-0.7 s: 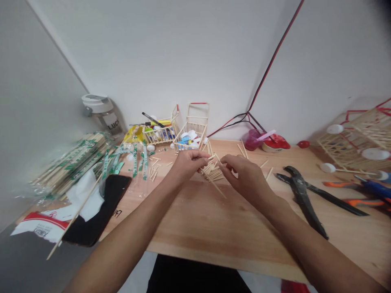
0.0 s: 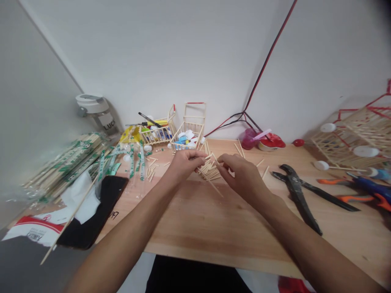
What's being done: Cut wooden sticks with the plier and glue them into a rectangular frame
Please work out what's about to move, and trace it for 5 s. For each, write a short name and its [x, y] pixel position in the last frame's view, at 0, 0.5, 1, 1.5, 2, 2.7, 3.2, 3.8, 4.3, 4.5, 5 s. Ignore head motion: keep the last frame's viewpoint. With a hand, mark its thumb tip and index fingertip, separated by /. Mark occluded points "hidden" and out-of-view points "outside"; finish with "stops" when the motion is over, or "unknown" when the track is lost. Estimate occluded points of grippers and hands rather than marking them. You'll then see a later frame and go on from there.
right hand: [221, 166]/[219, 169] [221, 167]/[219, 169] [221, 167]/[219, 169] [221, 167]/[219, 169] [221, 167]/[219, 169] [218, 166]/[218, 167] [219, 164]/[215, 153] [220, 163]/[217, 153] [221, 163]/[220, 166] stops

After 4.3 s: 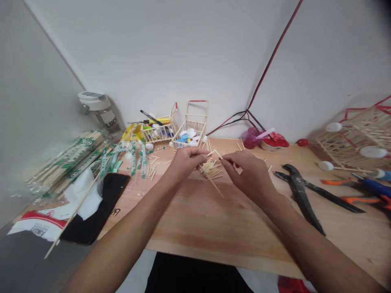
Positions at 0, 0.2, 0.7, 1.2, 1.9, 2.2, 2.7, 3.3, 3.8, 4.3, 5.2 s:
U-shaped wooden stick frame: [220, 169] [220, 169] [220, 170] [221, 170] [221, 171] [220, 171] [222, 183] [229, 201] [232, 205] [235, 207] [233, 205]
left hand: [209, 157]/[211, 155] [209, 157]/[212, 155] [209, 157]/[211, 155] [210, 157]/[212, 156] [210, 158]/[213, 156] [210, 158]/[214, 157] [215, 170]/[219, 168] [225, 183]/[232, 184] [237, 186]/[244, 190] [227, 193]/[225, 194] [217, 206]/[219, 207]
right hand: [223, 162]/[222, 164] [224, 162]/[222, 165] [223, 162]/[223, 167] [223, 163]/[223, 168] [223, 163]/[224, 168] [227, 160]/[225, 167] [234, 173]/[236, 187] [264, 189]/[256, 195] [271, 193]/[264, 198] [258, 185]/[254, 188] [240, 187]/[242, 190]

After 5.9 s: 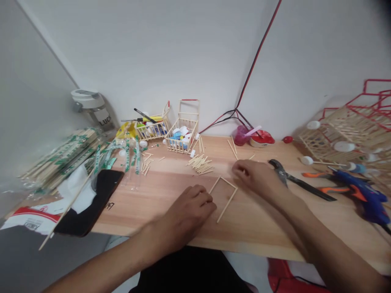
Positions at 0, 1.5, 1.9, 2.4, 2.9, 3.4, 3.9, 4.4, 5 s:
long wooden stick: [233, 150] [219, 178] [225, 157] [211, 198] [204, 207] [203, 211] [203, 212] [214, 187] [220, 161]
left hand: [206, 210]/[214, 213] [202, 181]/[211, 178] [199, 177]/[206, 175] [204, 193]/[209, 184] [195, 193]/[198, 199] [194, 198]/[193, 204] [194, 198]/[192, 203] [203, 177]/[198, 184] [218, 159]/[214, 162]
right hand: [238, 170]/[237, 174] [233, 194]/[240, 204] [239, 169]/[244, 175] [226, 211]/[228, 218] [222, 219]/[223, 225] [237, 212]/[240, 219] [238, 210]/[241, 218] [229, 187]/[226, 187] [226, 164]/[230, 169]

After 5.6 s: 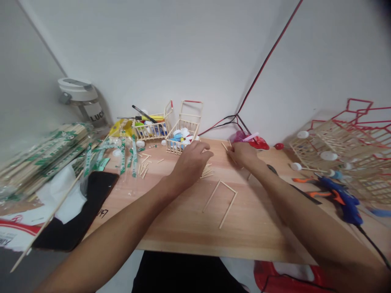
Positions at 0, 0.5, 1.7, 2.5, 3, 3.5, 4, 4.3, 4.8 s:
short wooden stick: [248, 166] [248, 166] [209, 223] [210, 219] [206, 217] [205, 216] [207, 218] [209, 220] [210, 224]
left hand: [207, 157]/[213, 156] [210, 159]/[214, 160] [200, 208]/[200, 216] [199, 208]/[200, 213] [188, 199]/[200, 190] [190, 200]/[195, 201] [199, 200]/[202, 203] [208, 215]/[210, 218] [210, 219]/[209, 224]
right hand: [228, 150]/[232, 156] [251, 162]/[247, 163] [227, 189]/[227, 191] [234, 214]/[231, 214] [233, 229]/[222, 226] [230, 239]/[221, 236] [237, 233]/[227, 229] [240, 223]/[231, 218] [238, 219]/[229, 214]

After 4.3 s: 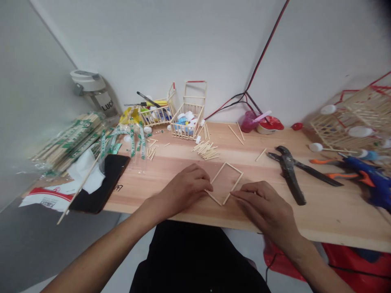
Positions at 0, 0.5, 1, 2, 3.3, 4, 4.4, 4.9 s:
right hand: [242, 198]/[233, 194] [240, 195]/[231, 191] [239, 198]/[229, 194] [235, 200]/[227, 197] [234, 201]/[226, 197] [229, 202]/[224, 196] [227, 203]/[223, 198] [226, 202]/[223, 200]

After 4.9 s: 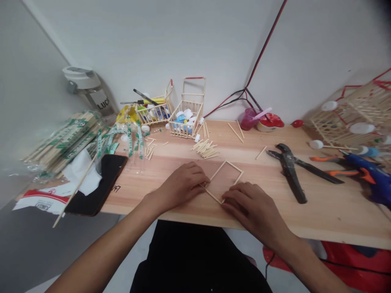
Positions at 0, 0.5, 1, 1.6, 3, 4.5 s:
short wooden stick: [213, 195] [212, 195] [212, 194] [212, 195] [209, 190] [201, 184]
left hand: [208, 188]/[209, 186] [207, 188]/[206, 186] [208, 187]/[207, 188] [208, 186]/[207, 187] [201, 176]/[201, 181] [189, 174]/[191, 174]
right hand: [227, 202]/[224, 200] [226, 203]/[223, 199] [226, 202]/[224, 200] [226, 201]/[223, 199] [225, 198]/[222, 197] [214, 193]/[215, 196]

